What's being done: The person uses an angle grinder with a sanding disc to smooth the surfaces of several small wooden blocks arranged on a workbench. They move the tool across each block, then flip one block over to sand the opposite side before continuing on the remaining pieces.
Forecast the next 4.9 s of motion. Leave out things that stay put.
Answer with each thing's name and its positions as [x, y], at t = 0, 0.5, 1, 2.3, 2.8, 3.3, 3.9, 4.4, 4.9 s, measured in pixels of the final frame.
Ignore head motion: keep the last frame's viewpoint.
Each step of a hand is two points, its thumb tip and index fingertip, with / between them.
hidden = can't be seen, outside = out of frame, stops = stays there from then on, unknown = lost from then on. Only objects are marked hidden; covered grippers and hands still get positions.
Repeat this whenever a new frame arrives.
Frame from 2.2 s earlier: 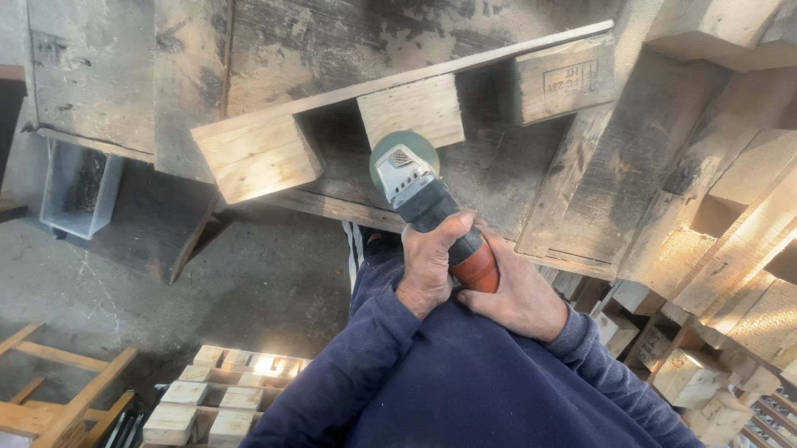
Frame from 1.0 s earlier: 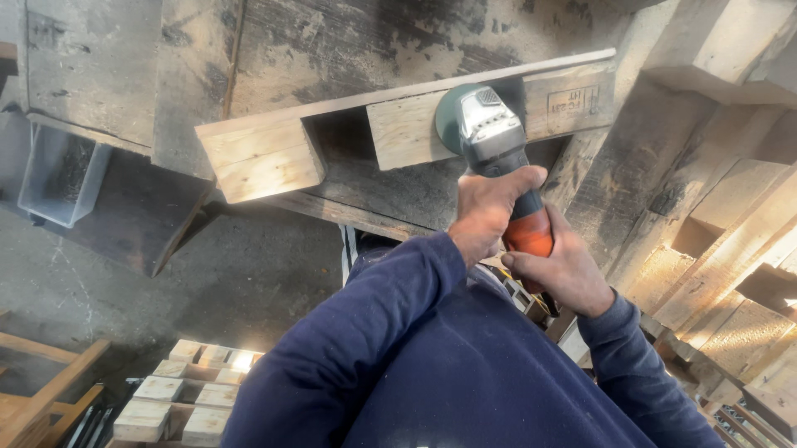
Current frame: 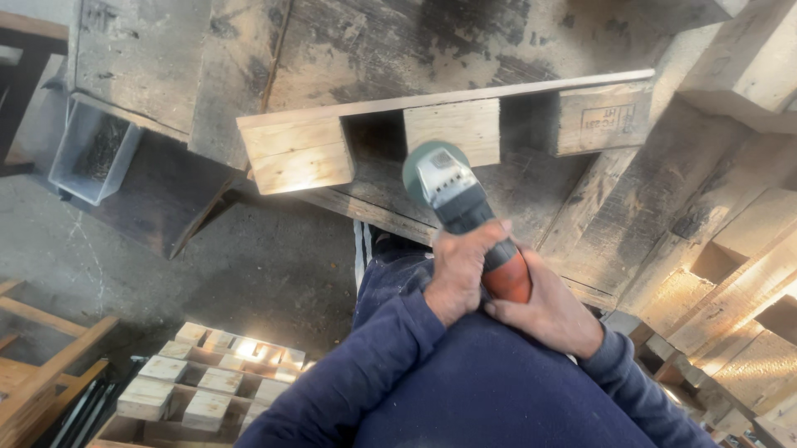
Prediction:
angle grinder with green sanding disc and orange handle: [468, 217] [466, 226] [505, 238] [641, 172] [642, 168] [665, 176] [661, 198] [697, 177] [699, 178]
left hand: [505, 223]/[496, 220] [502, 226]/[493, 226] [541, 257]/[527, 251] [682, 188]/[662, 193] [693, 188]/[669, 189] [707, 196]/[685, 198] [727, 206]/[705, 206] [741, 195]/[720, 191] [741, 192]/[718, 196]
right hand: [489, 307]/[493, 250] [483, 314]/[489, 260] [514, 332]/[526, 273] [640, 261]/[641, 212] [637, 265]/[643, 215] [653, 262]/[665, 213] [638, 285]/[648, 249] [671, 262]/[689, 219] [681, 258]/[686, 222]

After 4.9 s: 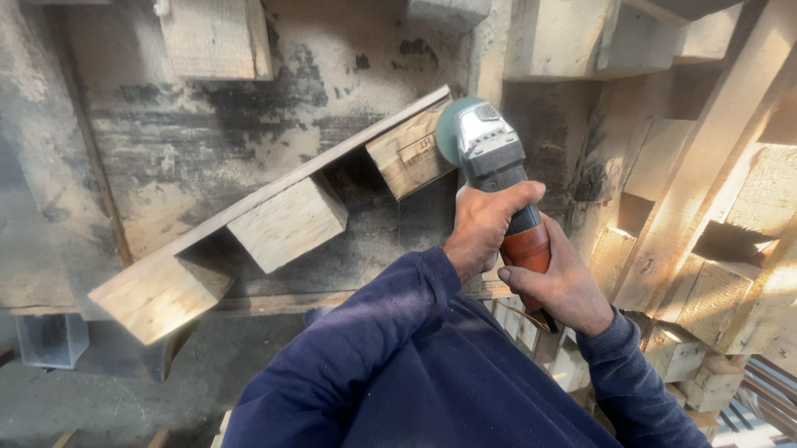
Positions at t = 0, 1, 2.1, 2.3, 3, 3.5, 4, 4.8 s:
angle grinder with green sanding disc and orange handle: [502, 182] [497, 166] [467, 177] [498, 164] [458, 242] [451, 245] [481, 233] [454, 254]
left hand: [533, 191]/[526, 193] [526, 143]/[525, 163] [494, 167]/[494, 182] [528, 156]/[525, 170] [489, 253]/[481, 250] [482, 261]/[470, 248] [515, 254]/[504, 239] [490, 268]/[477, 257]
right hand: [506, 273]/[520, 219] [528, 248]/[528, 202] [501, 266]/[501, 210] [524, 253]/[529, 206] [475, 331]/[486, 277] [468, 329]/[488, 269] [490, 315]/[505, 273] [472, 331]/[485, 269]

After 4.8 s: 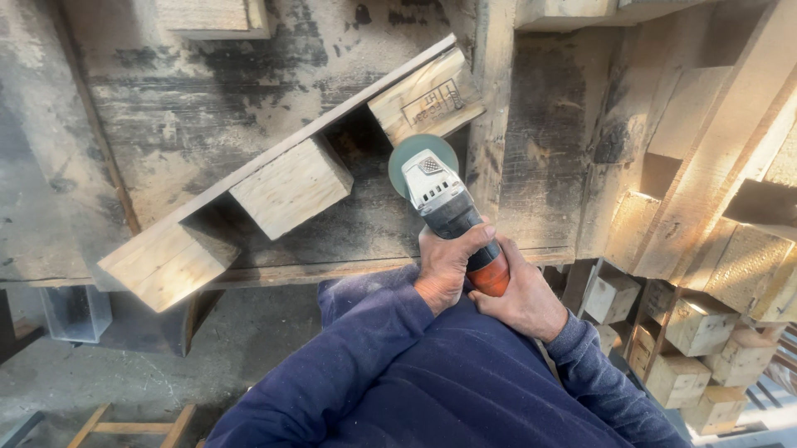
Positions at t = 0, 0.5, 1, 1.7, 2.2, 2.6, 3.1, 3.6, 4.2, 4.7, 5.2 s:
angle grinder with green sanding disc and orange handle: [453, 218] [499, 188] [518, 160] [503, 178] [506, 162] [510, 171] [465, 193] [448, 209] [428, 201] [449, 220] [465, 224]
left hand: [490, 229]/[477, 220] [533, 202]/[518, 189] [550, 168]/[542, 167] [537, 178]/[533, 178] [543, 175]/[535, 178] [545, 175]/[538, 177] [500, 196]/[490, 196] [483, 207]/[470, 204] [463, 203]/[451, 199] [483, 226]/[467, 221] [497, 236]/[485, 228]
right hand: [475, 296]/[487, 233] [509, 273]/[523, 219] [517, 247]/[544, 192] [510, 264]/[539, 209] [514, 252]/[541, 208] [519, 259]/[541, 205] [486, 272]/[498, 227] [469, 288]/[482, 237] [457, 280]/[467, 225] [475, 298]/[484, 247] [486, 310]/[498, 257]

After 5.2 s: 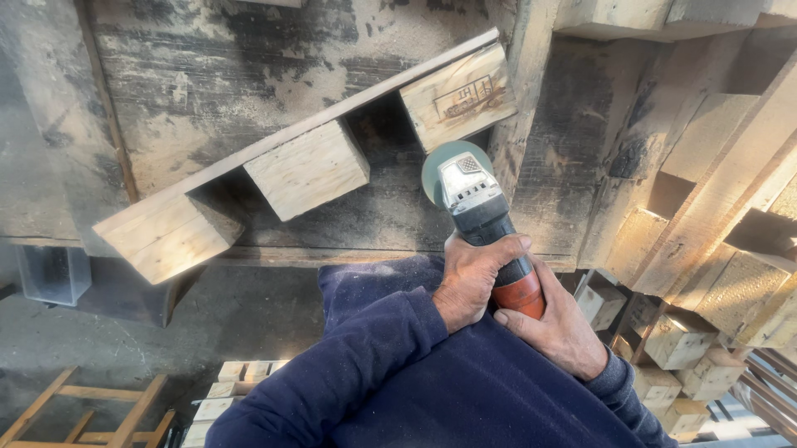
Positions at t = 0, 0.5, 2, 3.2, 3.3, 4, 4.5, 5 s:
angle grinder with green sanding disc and orange handle: [486, 227] [486, 198] [483, 177] [522, 170] [526, 157] [544, 143] [530, 156] [510, 147]
left hand: [522, 244]/[508, 233] [522, 196]/[513, 193] [520, 180]/[511, 180] [560, 164]/[548, 160] [567, 163]/[559, 168] [582, 160]/[572, 158] [574, 150]/[556, 142] [549, 161]/[542, 165]
right hand: [499, 317]/[513, 263] [498, 281]/[511, 237] [495, 261]/[510, 212] [526, 247]/[541, 210] [531, 243]/[546, 204] [544, 235]/[559, 201] [536, 233]/[551, 192] [522, 239]/[533, 205]

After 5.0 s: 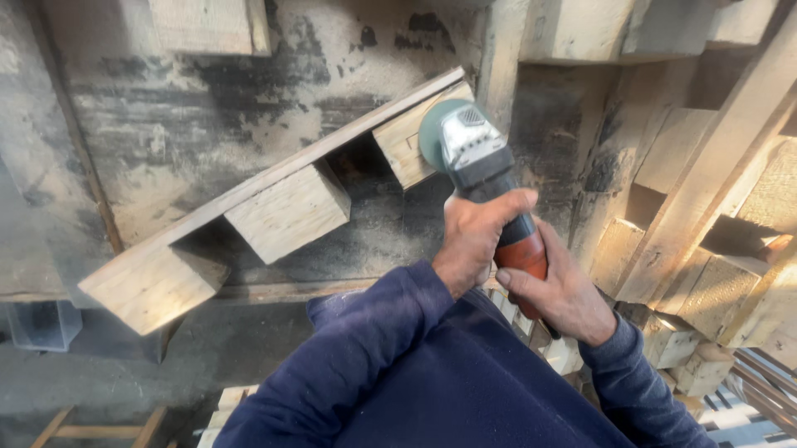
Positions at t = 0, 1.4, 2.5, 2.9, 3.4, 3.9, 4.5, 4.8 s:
angle grinder with green sanding disc and orange handle: [489, 189] [478, 180] [469, 216] [462, 223] [466, 235] [489, 200] [520, 185] [489, 189]
left hand: [526, 208]/[521, 208] [513, 187]/[508, 191] [505, 232]/[491, 221] [499, 235]/[486, 226] [503, 247]/[486, 236] [525, 215]/[513, 205] [557, 201]/[547, 194] [527, 201]/[519, 194]
right hand: [505, 279]/[515, 238] [499, 268]/[509, 216] [481, 302]/[496, 245] [479, 307]/[493, 253] [482, 319]/[495, 266] [501, 286]/[515, 233] [521, 269]/[540, 223] [500, 278]/[516, 220]

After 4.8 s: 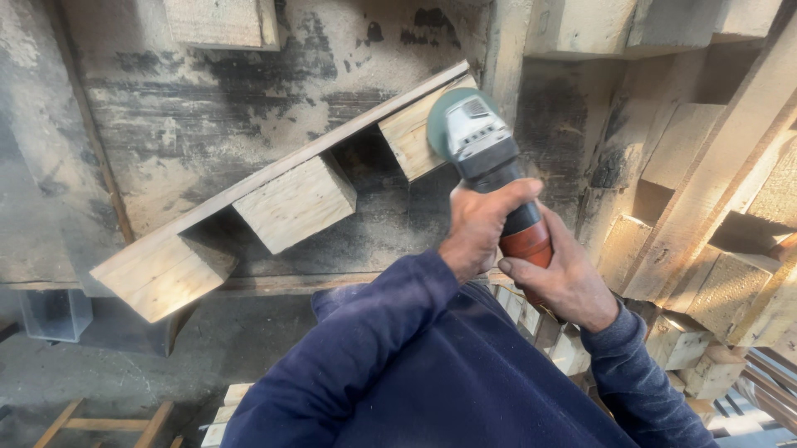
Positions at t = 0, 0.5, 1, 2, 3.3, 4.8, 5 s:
angle grinder with green sanding disc and orange handle: [493, 175] [485, 178] [533, 159] [492, 191] [490, 203] [466, 189] [475, 189]
left hand: [531, 186]/[524, 180] [522, 190]/[513, 185] [571, 174]/[562, 171] [527, 203]/[520, 197] [525, 216]/[516, 208] [501, 204]/[497, 198] [507, 200]/[501, 197]
right hand: [504, 265]/[520, 208] [499, 266]/[518, 200] [532, 246]/[553, 199] [506, 276]/[527, 214] [502, 284]/[528, 221] [486, 276]/[507, 205] [490, 275]/[509, 207]

